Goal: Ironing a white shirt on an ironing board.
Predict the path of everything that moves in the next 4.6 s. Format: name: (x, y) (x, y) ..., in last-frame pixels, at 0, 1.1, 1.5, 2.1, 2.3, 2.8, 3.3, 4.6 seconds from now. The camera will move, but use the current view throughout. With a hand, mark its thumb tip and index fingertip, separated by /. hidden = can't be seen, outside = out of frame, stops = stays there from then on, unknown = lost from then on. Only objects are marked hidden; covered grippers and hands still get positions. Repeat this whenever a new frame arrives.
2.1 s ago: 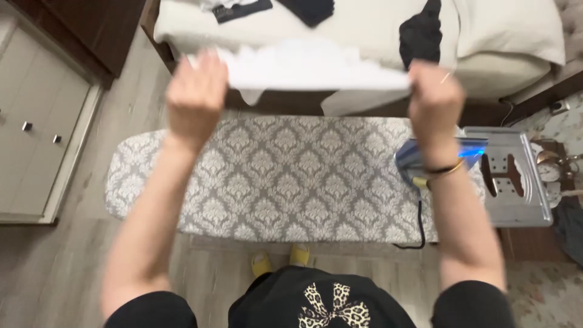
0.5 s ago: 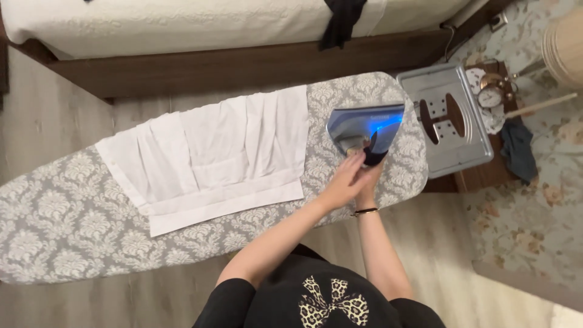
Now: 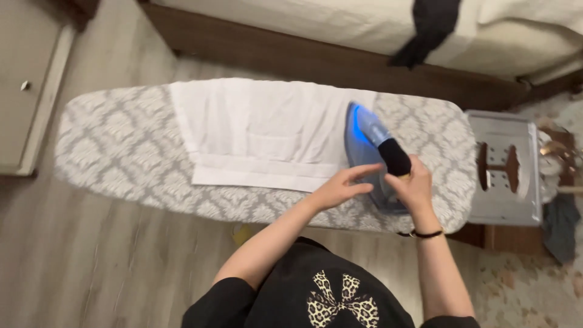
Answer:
blue steam iron: (375, 153) (203, 176) (165, 175) (186, 171) (197, 173) (180, 184) (184, 180) (302, 184)
left hand: (370, 186)/(377, 165) (168, 169)/(167, 171) (142, 157)/(144, 157) (153, 163)/(154, 162) (153, 165)/(154, 163) (138, 163)/(141, 160) (150, 166)/(153, 161) (245, 180)/(247, 161)
right hand: (391, 169)/(403, 159) (215, 173)/(233, 160) (174, 178)/(190, 161) (199, 166)/(218, 155) (210, 167)/(230, 156) (195, 186)/(210, 170) (192, 185)/(209, 168) (308, 194)/(320, 179)

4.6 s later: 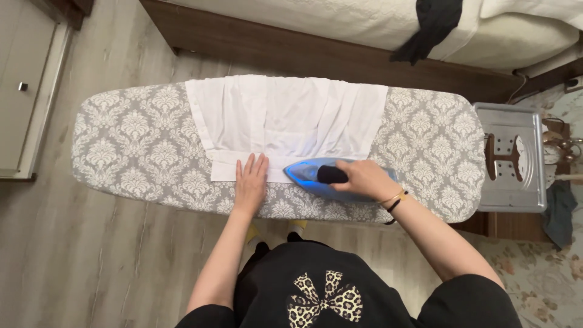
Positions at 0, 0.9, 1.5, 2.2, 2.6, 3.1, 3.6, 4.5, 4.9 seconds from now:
white shirt: (287, 126) (287, 126) (287, 126) (287, 126) (287, 126) (287, 126) (287, 126) (271, 125) (270, 120)
blue steam iron: (332, 178) (374, 183) (312, 174) (277, 163) (314, 169) (366, 158) (410, 136) (433, 141) (433, 141)
left hand: (264, 177)/(266, 158) (264, 177)/(265, 159) (222, 177)/(216, 160) (199, 177)/(201, 154) (305, 196)/(308, 169) (413, 195)/(421, 158) (434, 191)/(448, 165) (263, 181)/(265, 177) (223, 156)/(216, 157)
right hand: (333, 187)/(343, 172) (384, 190)/(391, 177) (306, 181)/(314, 167) (263, 168)/(274, 155) (315, 178)/(321, 164) (400, 159)/(402, 155) (445, 167)/(442, 151) (276, 182)/(274, 169) (318, 164)/(324, 163)

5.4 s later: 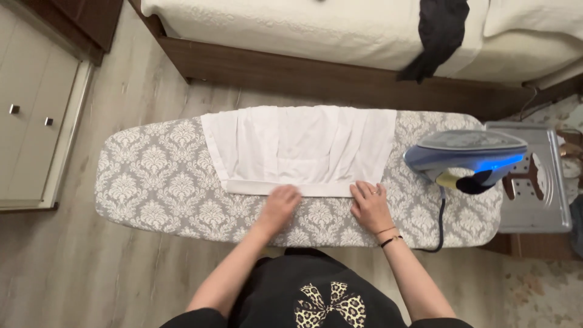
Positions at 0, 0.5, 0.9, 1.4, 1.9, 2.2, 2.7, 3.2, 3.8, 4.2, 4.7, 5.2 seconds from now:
white shirt: (299, 150) (262, 132) (224, 49) (184, 52) (193, 145) (203, 169) (206, 169) (217, 169) (213, 171) (213, 170) (221, 163) (220, 167)
left hand: (290, 204)/(299, 196) (324, 124)/(325, 124) outside (57, 20)/(68, 15) (109, 175)/(113, 165) (112, 210)/(119, 201) (167, 143)/(165, 135) (181, 137)/(178, 136) (187, 212)/(191, 199) (180, 219)/(186, 207) (138, 223)/(139, 214) (243, 210)/(250, 199)
right hand: (355, 203)/(352, 186) (345, 121)/(344, 108) (328, 32)/(329, 30) (321, 30)/(318, 29) (311, 177)/(313, 168) (314, 218)/(311, 208) (303, 136)/(315, 129) (328, 112)/(336, 115) (330, 179)/(339, 180) (336, 178)/(344, 178) (354, 182)/(366, 182) (324, 108)/(336, 114)

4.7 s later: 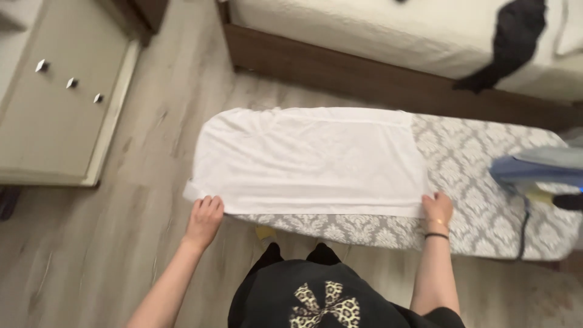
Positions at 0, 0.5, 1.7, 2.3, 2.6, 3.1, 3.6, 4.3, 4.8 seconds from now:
white shirt: (310, 162) (307, 166) (308, 166) (311, 170) (311, 170) (311, 170) (311, 170) (311, 170) (282, 177)
blue steam iron: (542, 177) (542, 177) (542, 177) (542, 177) (542, 177) (542, 177) (556, 184) (342, 194) (321, 163)
left hand: (219, 213)/(221, 204) (322, 212)/(330, 202) (244, 219)/(249, 210) (287, 223)/(289, 212) (331, 233)/(333, 209) (499, 222)/(503, 206) (570, 243)/(563, 213) (294, 203)/(287, 191) (256, 129)/(266, 119)
right hand: (423, 195)/(434, 196) (405, 117)/(415, 124) (420, 191)/(431, 190) (400, 194)/(408, 188) (347, 188)/(355, 167) (490, 216)/(518, 222) (549, 207)/(560, 207) (338, 198)/(340, 174) (314, 158)/(322, 141)

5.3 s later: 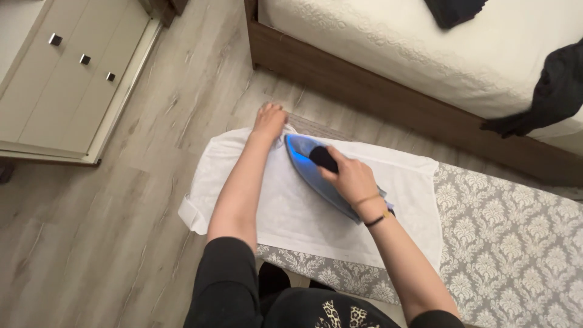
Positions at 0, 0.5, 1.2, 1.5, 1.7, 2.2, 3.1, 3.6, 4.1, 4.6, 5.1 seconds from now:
blue steam iron: (326, 173) (320, 184) (383, 229) (402, 214) (416, 230) (428, 216) (438, 253) (335, 258) (402, 274) (302, 245) (346, 233)
left hand: (281, 123)/(285, 123) (311, 226)/(288, 201) (346, 237)/(326, 210) (348, 241)/(328, 213) (348, 240)/(328, 213) (347, 240)/(327, 212) (336, 229)/(327, 209) (273, 233)/(269, 215) (267, 226)/(250, 208) (252, 231)/(230, 219) (257, 230)/(233, 218)
right hand: (319, 169)/(327, 148) (316, 183)/(320, 161) (382, 227)/(391, 204) (401, 205)/(413, 184) (415, 223)/(428, 206) (432, 204)/(448, 191) (441, 242)/(453, 225) (332, 261)/(327, 234) (404, 274)/(400, 249) (298, 245)/(292, 218) (345, 228)/(344, 203)

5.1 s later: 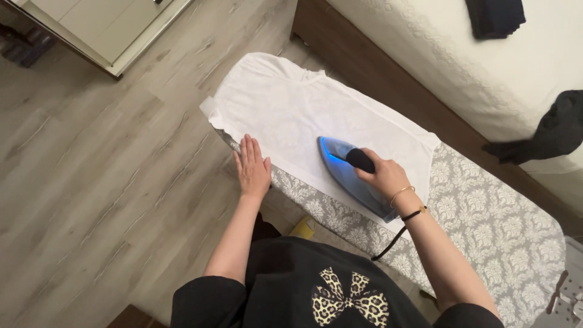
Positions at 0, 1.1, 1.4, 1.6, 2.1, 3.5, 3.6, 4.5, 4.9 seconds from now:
white shirt: (314, 128) (314, 128) (314, 128) (314, 128) (314, 128) (325, 129) (328, 128) stops
blue steam iron: (355, 173) (369, 198) (412, 209) (443, 197) (428, 249) (335, 175) (321, 167) (273, 149) (271, 149)
left hand: (269, 157)/(252, 137) (333, 162)/(325, 139) (359, 184)/(354, 158) (367, 194)/(364, 164) (367, 192)/(365, 164) (230, 133)/(225, 140) (229, 133)/(224, 139) (221, 130)/(218, 131) (222, 125)/(219, 127)
right hand: (354, 170)/(360, 149) (369, 205)/(373, 181) (415, 209)/(426, 190) (450, 189)/(465, 180) (434, 256)/(442, 235) (335, 171)/(340, 151) (322, 163)/(325, 142) (273, 152)/(266, 131) (271, 151)/(266, 132)

